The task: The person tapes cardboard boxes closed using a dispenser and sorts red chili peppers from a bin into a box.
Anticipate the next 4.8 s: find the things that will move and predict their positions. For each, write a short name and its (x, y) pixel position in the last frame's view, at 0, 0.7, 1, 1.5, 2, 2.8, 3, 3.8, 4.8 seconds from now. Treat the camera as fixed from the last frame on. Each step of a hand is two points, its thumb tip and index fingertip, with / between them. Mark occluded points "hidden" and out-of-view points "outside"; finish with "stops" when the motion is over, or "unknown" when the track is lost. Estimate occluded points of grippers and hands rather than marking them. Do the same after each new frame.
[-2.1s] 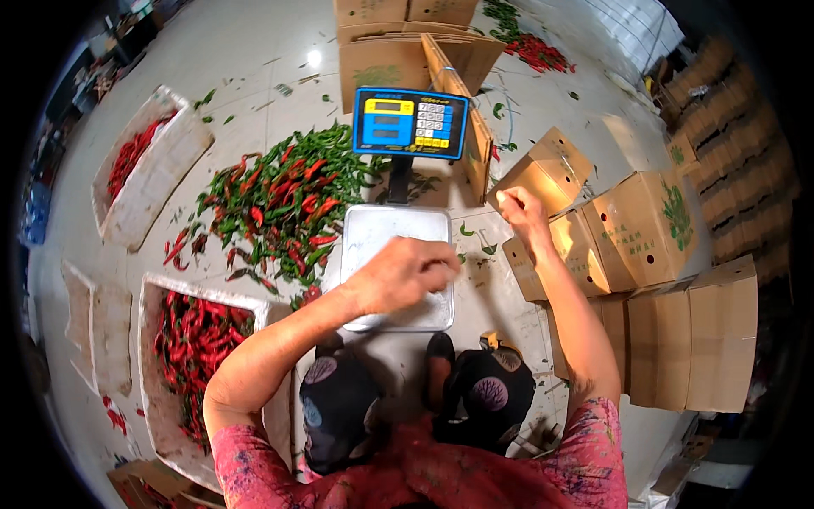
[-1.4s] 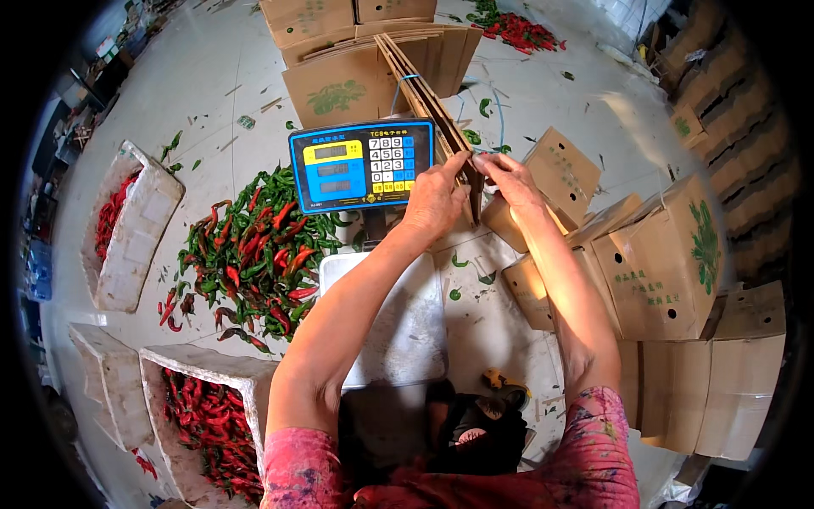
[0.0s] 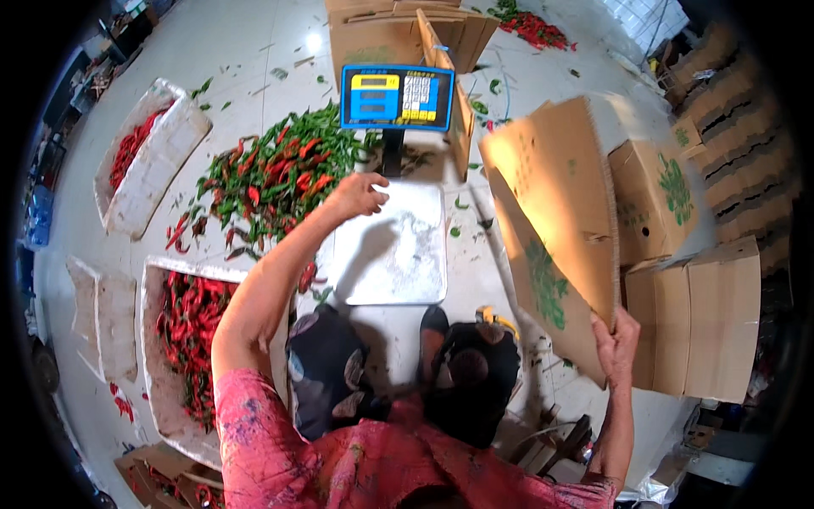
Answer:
cardboard box with green print: (557, 229) (453, 242) (385, 227) (376, 224) (389, 235) (399, 242) (410, 232) (405, 253) (407, 261)
left hand: (384, 197)/(385, 187) (307, 216)/(310, 207) (308, 146)/(291, 136) (300, 126)/(299, 110) (315, 218)/(317, 159) (282, 212)/(314, 193) (314, 185)/(302, 157) (345, 192)/(346, 175) (331, 188)/(334, 181)
right hand: (594, 318)/(598, 303) (515, 325)/(519, 307) (425, 257)/(438, 247) (398, 215)/(386, 218) (502, 195)/(508, 171) (377, 239)/(348, 211) (384, 234)/(359, 215) (454, 244)/(478, 206) (506, 317)/(511, 302)

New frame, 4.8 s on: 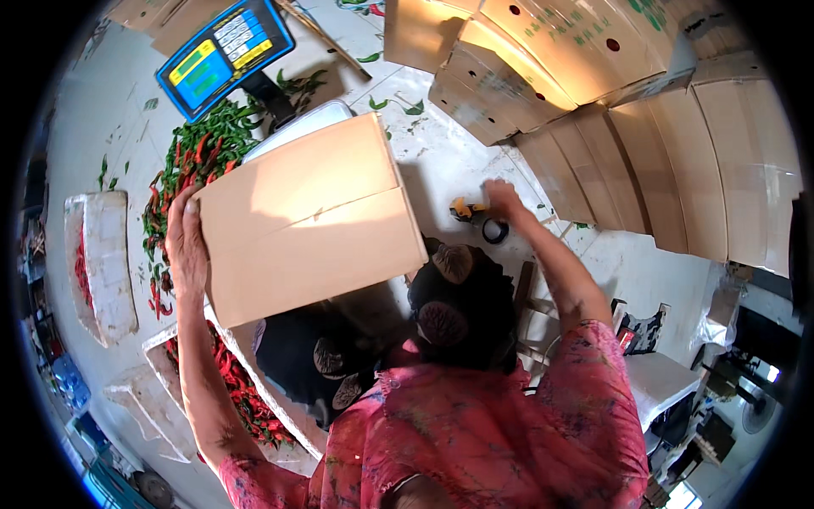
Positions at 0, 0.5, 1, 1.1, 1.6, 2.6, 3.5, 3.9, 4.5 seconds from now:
cardboard box with green print: (309, 219) (303, 219) (296, 217) (295, 219) (301, 218) (307, 227) (307, 227) (313, 224) (326, 220)
yellow tape dispenser with tape roll: (481, 219) (463, 207) (488, 98) (475, 122) (389, 101) (294, 214) (270, 238) (271, 230) (274, 236)
left hand: (186, 210)/(192, 196) (189, 197)/(194, 183) (194, 196)/(198, 182) (194, 198)/(196, 184) (206, 197)/(204, 181) (212, 250)/(229, 247) (231, 246)/(241, 248) (248, 234)/(251, 234) (251, 209)/(248, 195)
right hand: (476, 203)/(475, 184) (474, 222)/(480, 202) (510, 108)/(488, 94) (499, 121)/(474, 107) (375, 189)/(381, 81) (327, 248)/(291, 188) (308, 257)/(265, 204) (300, 252)/(266, 198) (299, 258)/(266, 205)

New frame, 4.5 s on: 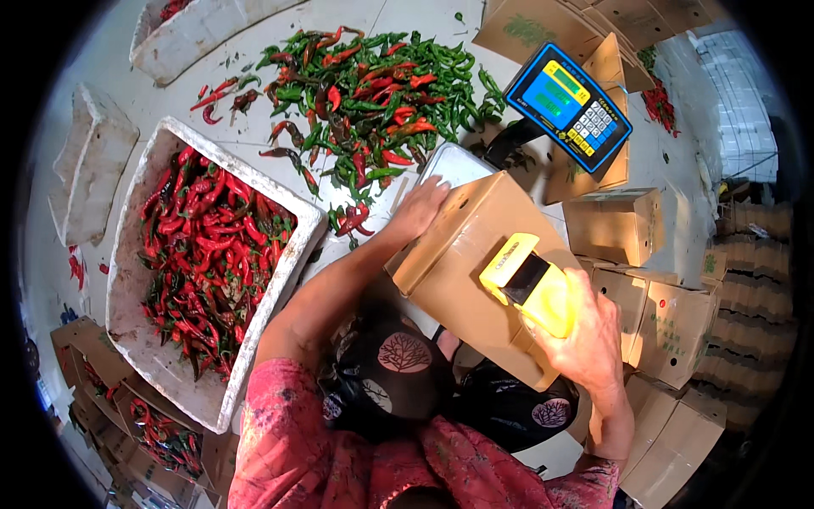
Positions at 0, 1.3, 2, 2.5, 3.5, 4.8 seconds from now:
cardboard box with green print: (483, 274) (519, 299) (520, 300) (515, 295) (485, 268) (541, 264)
yellow tape dispenser with tape roll: (528, 285) (577, 372) (539, 357) (509, 336) (525, 370) hidden
left hand: (452, 197)/(450, 180) (512, 181)/(503, 150) (517, 183)/(509, 155) (512, 178)/(504, 151) (483, 143)/(468, 120) (379, 323)/(378, 319)
right hand: (538, 322)/(564, 279) (574, 389)/(598, 369) (537, 374)/(551, 362) (501, 345)/(512, 331) (526, 277)/(527, 270) (508, 368)/(510, 348)

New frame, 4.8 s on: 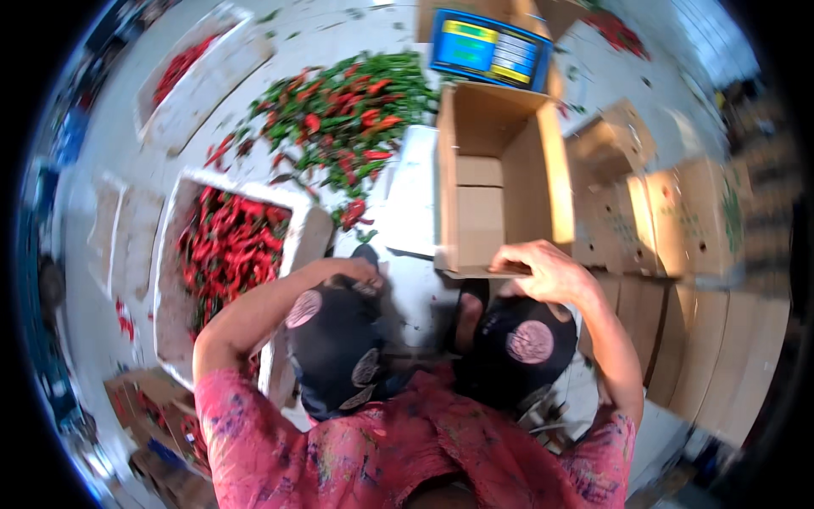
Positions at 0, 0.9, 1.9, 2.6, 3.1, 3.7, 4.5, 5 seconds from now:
cardboard box with green print: (502, 181) (451, 180) (472, 182) (477, 193) (442, 185) stops
long orange-red chili pepper: hidden hidden hidden hidden hidden hidden (303, 258) (314, 221)
left hand: (381, 282)/(381, 280) (369, 291)/(361, 289) (406, 158)/(400, 141) (409, 188)/(417, 192) (232, 300)/(236, 294) (305, 293)/(305, 273) (299, 280)/(305, 284) (270, 231)/(269, 221)
right hand: (506, 291)/(502, 270) (509, 269)/(493, 263) (531, 166)/(537, 169) (537, 167)/(530, 172) (421, 237)/(412, 218) (312, 280)/(314, 275) (302, 270)/(305, 266) (312, 220)/(307, 225)

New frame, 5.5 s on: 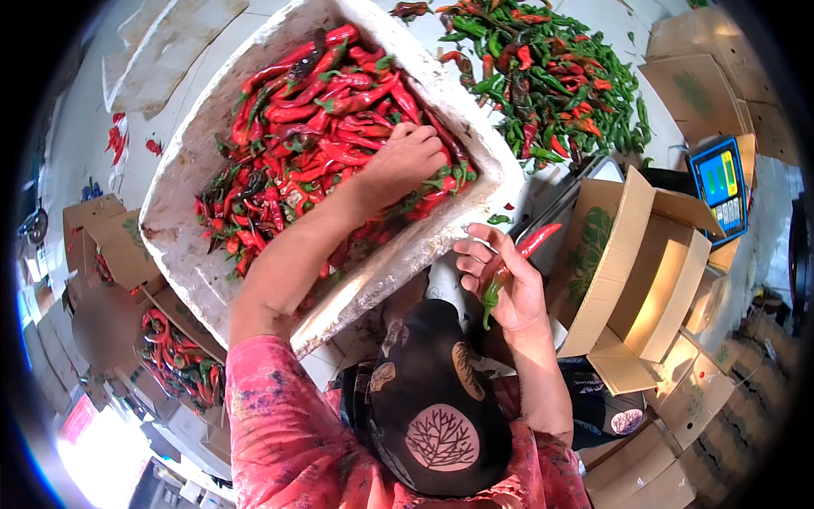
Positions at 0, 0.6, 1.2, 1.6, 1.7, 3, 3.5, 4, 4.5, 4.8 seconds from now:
long orange-red chili pepper: (519, 257) (543, 262) (488, 339) (510, 376) (511, 371) (521, 291) (510, 253) (502, 258) (509, 257) (516, 258)
curved red chili pepper: hidden hidden hidden hidden hidden hidden (465, 234) (469, 254) (480, 249) (486, 250)
left hand: (428, 165)/(436, 163) (431, 159)/(463, 148) (334, 207)/(356, 168) (370, 228)/(377, 209) (418, 205)/(410, 194) (365, 245)/(352, 234) (419, 266)/(430, 242) (345, 210)/(329, 209) (394, 165)/(366, 149) (409, 167)/(382, 156)
right hand: (511, 239)/(474, 228) (549, 246)/(505, 225) (505, 349)/(504, 337) (520, 371)/(518, 351) (524, 373)/(522, 354) (489, 289)/(485, 282) (476, 245)/(460, 232) (470, 256)/(457, 245) (483, 260)/(474, 237) (490, 260)/(480, 237)

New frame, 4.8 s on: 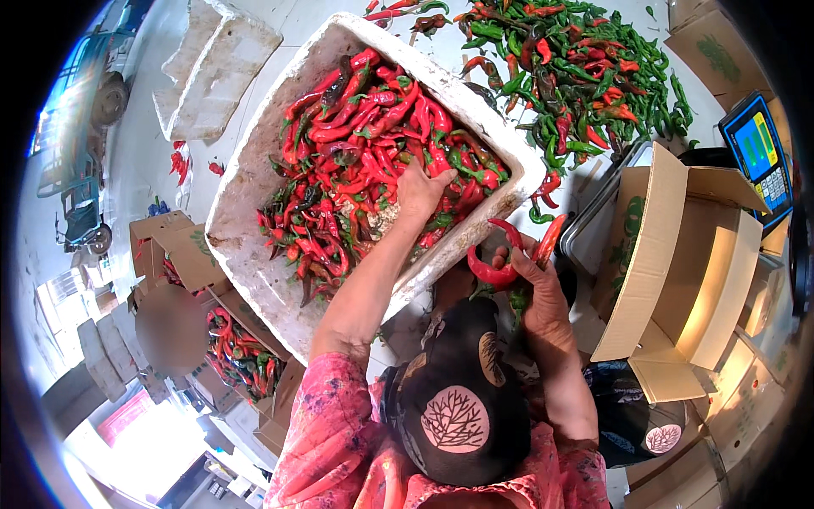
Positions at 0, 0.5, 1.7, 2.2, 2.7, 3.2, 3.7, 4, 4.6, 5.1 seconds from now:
long orange-red chili pepper: (543, 251) (551, 251) (706, 301) hidden hidden hidden hidden hidden hidden hidden
curved red chili pepper: (513, 244) (528, 241) (715, 313) hidden hidden hidden hidden hidden hidden hidden
curved red chili pepper: (486, 272) (498, 263) (680, 334) hidden hidden hidden hidden hidden hidden hidden
plump red chili pepper: hidden hidden hidden (443, 176) (556, 265) (550, 257) (550, 265) (557, 266) (574, 257) (572, 260)
slender red chili pepper: hidden hidden hidden hidden hidden (514, 248) (514, 271) (521, 272) (534, 251) (528, 256)
green and red chili pepper: hidden hidden hidden hidden hidden hidden hidden (476, 175) (534, 244) (515, 243)
left hand: (445, 173)/(420, 164) (454, 161)/(448, 168) (450, 200)/(449, 171) (434, 187)/(428, 178) (464, 180)/(461, 178) (459, 196)/(463, 178) (478, 201)/(498, 181) (468, 191)/(482, 171) (469, 256)/(490, 231) (492, 229)/(501, 202)
right hand: (514, 253)/(508, 233) (526, 255)/(523, 236) (704, 318)/(727, 288) (522, 257)/(507, 238) (530, 258)/(533, 240) (536, 229)/(531, 223) (520, 249)/(520, 243) (529, 252)/(526, 248) (538, 247)/(528, 222) (551, 248)/(533, 224)

